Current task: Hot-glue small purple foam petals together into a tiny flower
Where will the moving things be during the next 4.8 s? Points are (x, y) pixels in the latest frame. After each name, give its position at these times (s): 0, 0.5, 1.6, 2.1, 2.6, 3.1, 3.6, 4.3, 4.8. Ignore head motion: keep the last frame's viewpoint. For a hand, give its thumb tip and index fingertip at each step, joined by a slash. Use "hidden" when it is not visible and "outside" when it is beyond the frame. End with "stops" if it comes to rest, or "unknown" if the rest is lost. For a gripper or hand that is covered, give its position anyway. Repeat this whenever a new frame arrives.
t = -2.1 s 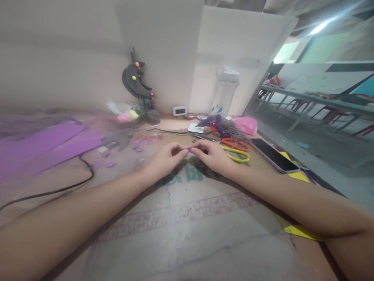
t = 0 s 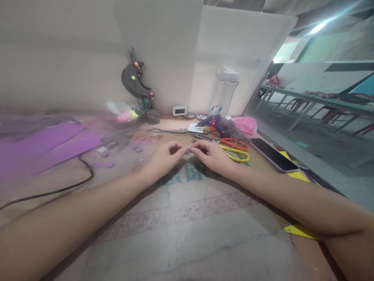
small purple foam piece with gray string: (188, 151) (189, 149) (187, 146) (187, 145) (185, 144) (187, 145) (187, 145) (184, 143) (182, 140)
blue hot glue gun: (212, 121) (212, 121) (212, 121) (212, 121) (212, 121) (211, 121) (219, 107) (217, 142) (217, 139)
left hand: (187, 149)/(186, 155) (188, 149)/(186, 155) (187, 147)/(185, 153) (187, 145)/(184, 151) (186, 146)/(184, 151) (187, 146)/(184, 152) (186, 146)/(184, 152) (185, 144)/(181, 151) (183, 140)/(180, 145)
right hand: (191, 150)/(191, 153) (192, 148)/(192, 152) (190, 152)/(190, 155) (211, 124)/(209, 127) unknown

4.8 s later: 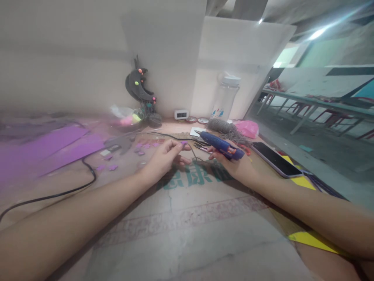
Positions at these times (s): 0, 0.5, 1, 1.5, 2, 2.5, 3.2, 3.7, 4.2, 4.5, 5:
blue hot glue gun: (219, 145) (220, 148) (213, 156) (214, 156) (214, 156) (214, 155) stops
right hand: (214, 152)/(213, 151) (213, 156)/(213, 154) (211, 160)/(214, 160) stops

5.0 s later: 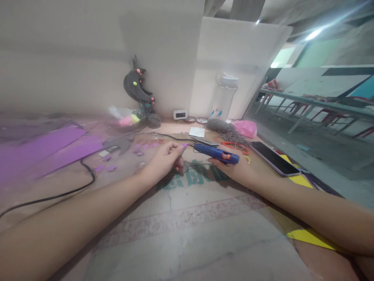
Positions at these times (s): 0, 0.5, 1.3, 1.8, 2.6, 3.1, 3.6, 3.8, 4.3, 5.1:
blue hot glue gun: (215, 153) (215, 151) (216, 153) (215, 153) (219, 141) (210, 124) stops
left hand: (187, 145)/(182, 153) (185, 145)/(182, 151) (185, 145)/(181, 151) (187, 145)/(182, 152) (187, 146)/(183, 152) (186, 146)/(183, 152) (184, 145)/(182, 151) (184, 145)/(182, 151) (185, 144)/(181, 150) (180, 143)/(179, 149)
right hand: (209, 159)/(213, 158) (211, 157)/(216, 158) (210, 160)/(214, 160) (210, 159)/(213, 159) (214, 146)/(215, 147) (208, 130)/(210, 128) (215, 134)/(217, 124) (194, 164)/(197, 164) (185, 173)/(192, 169) (190, 166)/(191, 169)

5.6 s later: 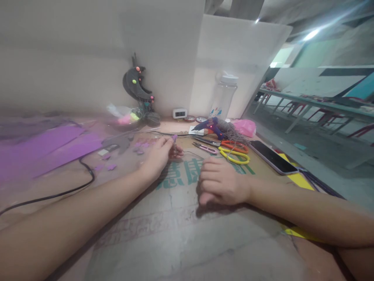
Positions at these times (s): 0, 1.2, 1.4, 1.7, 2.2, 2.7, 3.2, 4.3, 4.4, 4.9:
small purple foam piece with gray string: (175, 137) (189, 145) (192, 149) (194, 151) (193, 152) (193, 162) (193, 162) (195, 156) (194, 156) (192, 161)
left hand: (175, 138)/(175, 144) (187, 147)/(186, 151) (191, 151)/(189, 155) (194, 155)/(192, 159) (194, 156)/(190, 162) (192, 159)/(197, 154) (187, 158)/(189, 156) (195, 158)/(190, 163) (191, 155)/(187, 163) (193, 158)/(191, 162)
right hand: (198, 200)/(203, 192) (192, 167)/(187, 167) (193, 160)/(190, 160) (195, 156)/(196, 157) (195, 157)/(193, 155) (194, 160)/(197, 164) (196, 160)/(197, 165) (196, 155)/(196, 158) (195, 156)/(197, 158) (195, 161)/(194, 165)

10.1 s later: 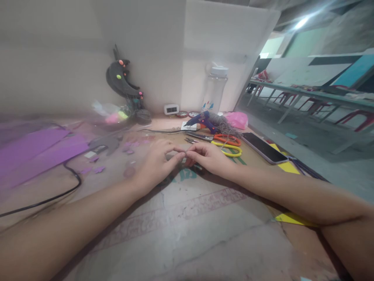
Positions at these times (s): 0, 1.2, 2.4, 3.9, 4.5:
right hand: (186, 154)/(187, 160) (189, 148)/(186, 150) (199, 134)/(200, 145) (203, 143)/(192, 137) (196, 148)/(185, 142)

